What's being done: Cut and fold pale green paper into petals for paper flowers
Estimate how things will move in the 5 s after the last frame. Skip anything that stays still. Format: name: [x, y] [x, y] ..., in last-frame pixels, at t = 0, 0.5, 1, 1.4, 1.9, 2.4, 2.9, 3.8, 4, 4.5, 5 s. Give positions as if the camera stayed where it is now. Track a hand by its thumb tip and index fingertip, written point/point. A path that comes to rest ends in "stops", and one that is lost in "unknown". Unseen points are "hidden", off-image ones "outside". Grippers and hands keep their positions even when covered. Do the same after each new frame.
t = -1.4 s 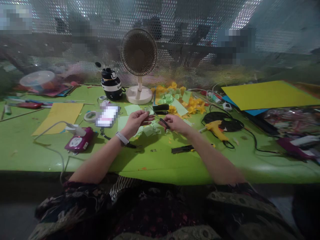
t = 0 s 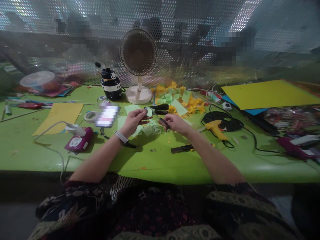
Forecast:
black-handled scissors: [161, 120] [161, 120] [163, 117] [160, 121] [161, 126] [162, 130] stops
small pale green paper petal: [149, 112] [148, 112] [146, 112] [149, 111] [149, 114] [156, 122] [156, 122] [152, 122] hidden hidden hidden
left hand: [149, 111]/[146, 113] [148, 110]/[145, 113] [146, 109]/[143, 112] [144, 109]/[145, 110] [145, 107]/[145, 113] [155, 119]/[152, 121] [157, 117]/[152, 122] [151, 117]/[146, 120] [147, 113]/[143, 119] [150, 118]/[145, 121] [152, 117]/[147, 121]
right hand: [154, 122]/[164, 124] [154, 122]/[164, 125] [156, 119]/[166, 122] [161, 126]/[165, 126] [163, 130]/[167, 128] [160, 122]/[160, 118] [154, 120]/[161, 122] [155, 122]/[161, 126] [153, 132]/[159, 135] [186, 126]/[186, 122] [191, 117]/[189, 118]

